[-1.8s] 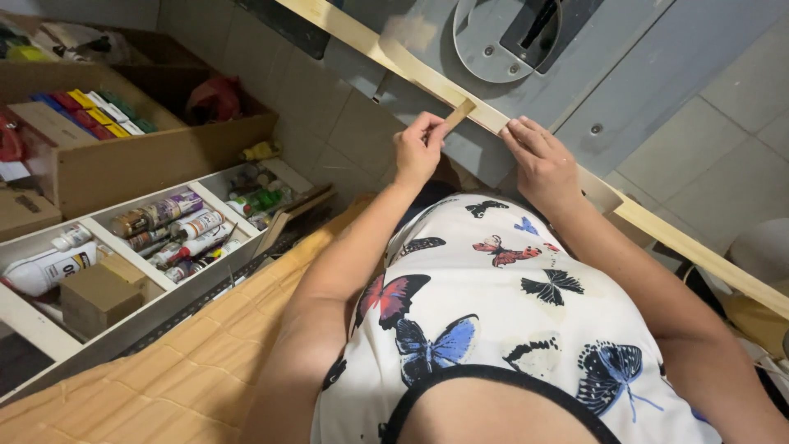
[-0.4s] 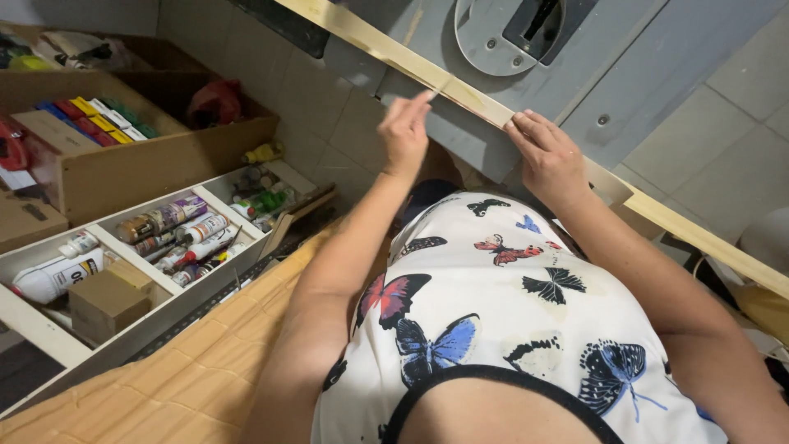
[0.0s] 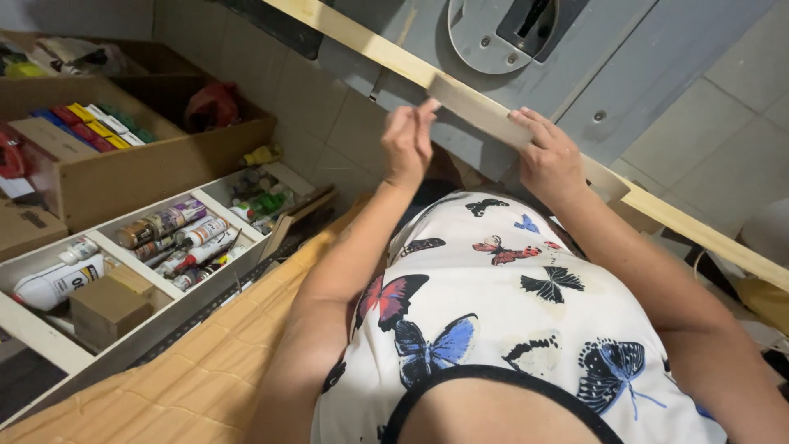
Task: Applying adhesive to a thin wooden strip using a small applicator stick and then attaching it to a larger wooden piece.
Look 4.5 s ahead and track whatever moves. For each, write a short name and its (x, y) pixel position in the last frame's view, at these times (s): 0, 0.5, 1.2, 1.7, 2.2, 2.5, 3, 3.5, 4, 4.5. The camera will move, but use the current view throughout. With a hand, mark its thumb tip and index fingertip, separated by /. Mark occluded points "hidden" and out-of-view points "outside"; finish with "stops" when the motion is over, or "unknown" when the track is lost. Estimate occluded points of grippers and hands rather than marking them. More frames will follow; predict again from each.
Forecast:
small flat applicator stick: (427, 109) (467, 108) (504, 134) (493, 149) (474, 118) (516, 136) (501, 135) (483, 164) (451, 103) (369, 30)
thin curled veneer strip: (481, 111) (473, 79) (438, 75) (481, 123) (438, 74) (483, 145) (479, 134) (523, 155) (507, 129) (461, 59)
left hand: (433, 115)/(435, 107) (459, 125)/(462, 112) (486, 145)/(499, 137) (489, 152)/(497, 154) (466, 135)/(473, 122) (491, 154)/(515, 139) (486, 152)/(493, 156) (469, 173)/(480, 164) (468, 145)/(465, 102) (398, 85)/(393, 51)
right hand: (523, 138)/(507, 132) (527, 140)/(506, 125) (545, 150)/(543, 137) (550, 145)/(551, 141) (549, 151)/(555, 139) (552, 154)/(560, 138) (551, 155)/(559, 138) (541, 156)/(555, 139) (520, 146)/(531, 129) (500, 139)/(501, 137)

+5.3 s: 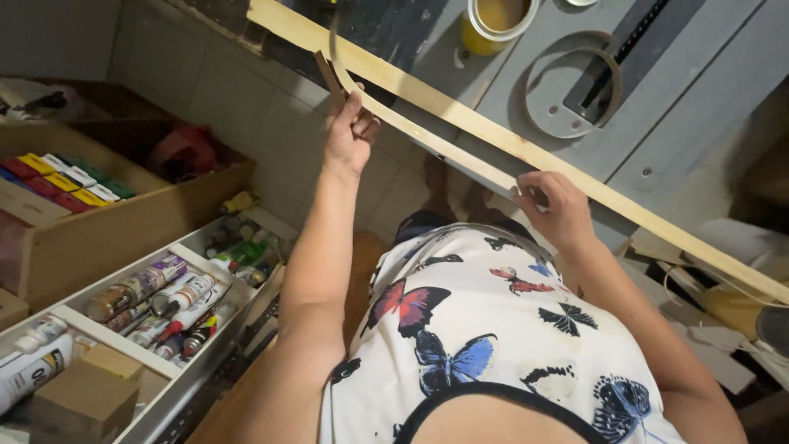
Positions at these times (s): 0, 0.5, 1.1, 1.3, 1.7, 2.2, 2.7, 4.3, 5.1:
small flat applicator stick: (329, 76) (335, 71) (427, 37) (414, 41) (408, 77) (421, 66) (482, 4) hidden (562, 196)
thin curled veneer strip: (388, 116) (402, 112) (489, 113) (491, 120) (492, 137) (502, 137) (509, 141) (519, 152) (548, 167)
left hand: (359, 94)/(362, 89) (363, 83)/(362, 85) (454, 47)/(446, 51) (437, 57)/(425, 71) (430, 86)/(418, 105) (451, 74)/(432, 82) (471, 9)/(464, 13) (545, 38)/(526, 69) (547, 208)/(557, 197)
right hand: (519, 197)/(521, 186) (532, 190)/(535, 187) (582, 188)/(581, 190) (586, 186)/(586, 190) (591, 190)/(593, 193) (597, 195)/(593, 193) (613, 198)/(594, 190) (623, 214)/(605, 201) (623, 221)/(611, 210)

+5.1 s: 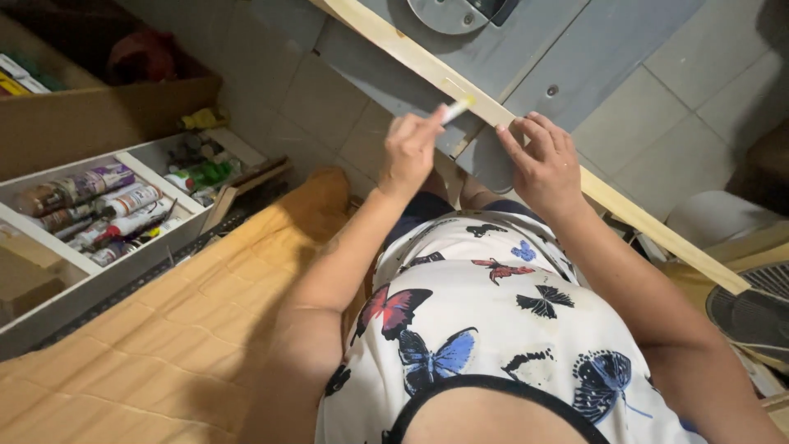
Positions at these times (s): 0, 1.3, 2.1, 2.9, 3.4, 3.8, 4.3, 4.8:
small flat applicator stick: (452, 112) (464, 128) (454, 128) (413, 96) (387, 77) (402, 76) hidden hidden
thin curled veneer strip: (432, 72) (436, 80) (431, 78) (437, 81) (433, 75) (433, 71) (438, 84) (469, 111)
left hand: (437, 126)/(446, 113) (456, 141)/(464, 124) (445, 142)/(452, 128) (406, 111)/(408, 91) (374, 93)/(379, 86) (393, 87)/(396, 89) (402, 86)/(406, 90) (455, 129)/(454, 138)
right hand: (517, 148)/(497, 130) (516, 157)/(506, 142) (516, 157)/(504, 144) (526, 150)/(512, 145) (524, 146)/(515, 143) (525, 152)/(515, 140) (527, 151)/(518, 137) (526, 150)/(523, 145)

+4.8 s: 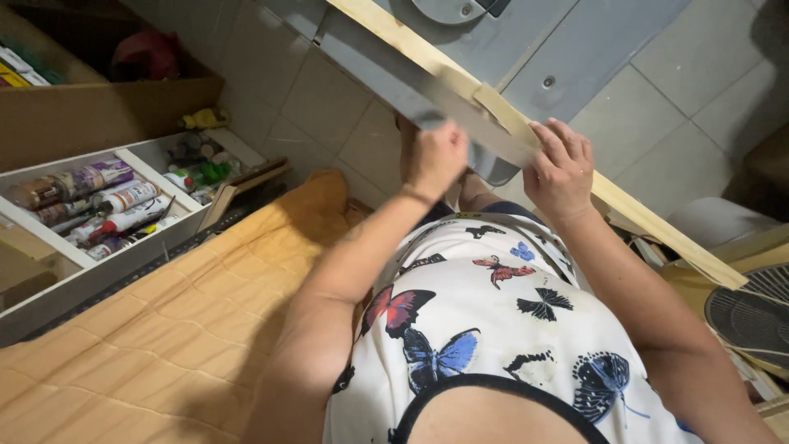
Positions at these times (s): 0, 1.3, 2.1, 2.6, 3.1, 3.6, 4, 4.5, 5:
small flat applicator stick: hidden (438, 8) outside outside (434, 10) outside outside outside outside
thin curled veneer strip: (475, 113) (519, 76) outside (538, 21) outside outside outside outside outside
left hand: (460, 131)/(459, 140) (466, 30)/(458, 15) outside outside (463, 17)/(455, 11) outside outside outside outside
right hand: (530, 154)/(528, 148) (527, 121)/(539, 117) (576, 92)/(567, 96) (599, 28)/(583, 12) outside outside outside outside outside

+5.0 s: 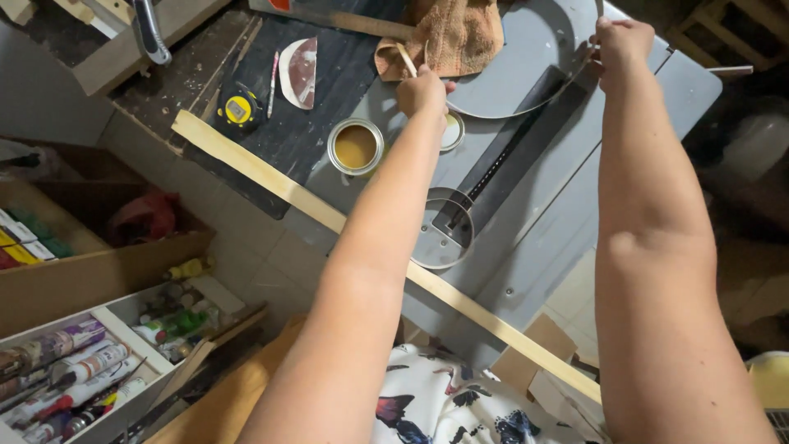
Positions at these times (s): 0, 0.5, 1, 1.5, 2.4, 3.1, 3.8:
small flat applicator stick: (407, 62) (413, 95) (349, 299) (274, 277) (298, 295) (186, 234) (224, 150)
thin curled veneer strip: (439, 228) (439, 228) (439, 228) (425, 215) (367, 289) (326, 281) (321, 220)
left hand: (421, 66)/(435, 81) (435, 101)/(427, 114) (358, 308)/(359, 307) (281, 292)/(283, 288) (325, 332)/(310, 298) (224, 246)/(223, 245) (245, 168)/(241, 168)
right hand: (600, 21)/(597, 29) (626, 42)/(621, 59) (533, 256)/(519, 243) (391, 212)/(414, 213) (337, 332)/(337, 326) (365, 312)/(369, 295) (348, 231)/(339, 223)

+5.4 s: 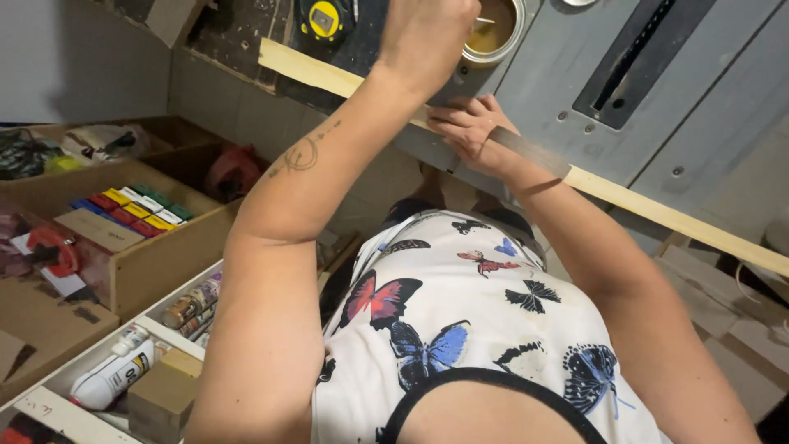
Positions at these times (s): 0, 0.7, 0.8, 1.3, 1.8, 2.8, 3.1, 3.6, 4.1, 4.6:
small flat applicator stick: (481, 20) (463, 27) (467, 21) (472, 6) (448, 9) (382, 113) (365, 103) (371, 108) (425, 129) (371, 112)
thin curled veneer strip: (512, 141) (510, 139) (510, 139) (508, 141) (505, 136) (499, 131) (500, 130) (505, 136) (463, 131) (462, 132)
left hand: (434, 13)/(449, 32) (447, 43)/(454, 25) (439, 35)/(447, 42) (440, 21)/(452, 35) (432, 35)/(430, 43) (374, 127)/(374, 113) (361, 123)/(356, 108) (366, 127)/(361, 112) (415, 145)/(417, 131) (365, 127)/(360, 114)
right hand: (444, 133)/(427, 121) (446, 131)/(428, 120) (446, 132)/(428, 121) (444, 134)/(422, 121) (434, 145)/(419, 118) (430, 147)/(415, 119) (430, 147)/(416, 120) (434, 150)/(427, 127) (474, 171)/(462, 141) (473, 167)/(465, 140)

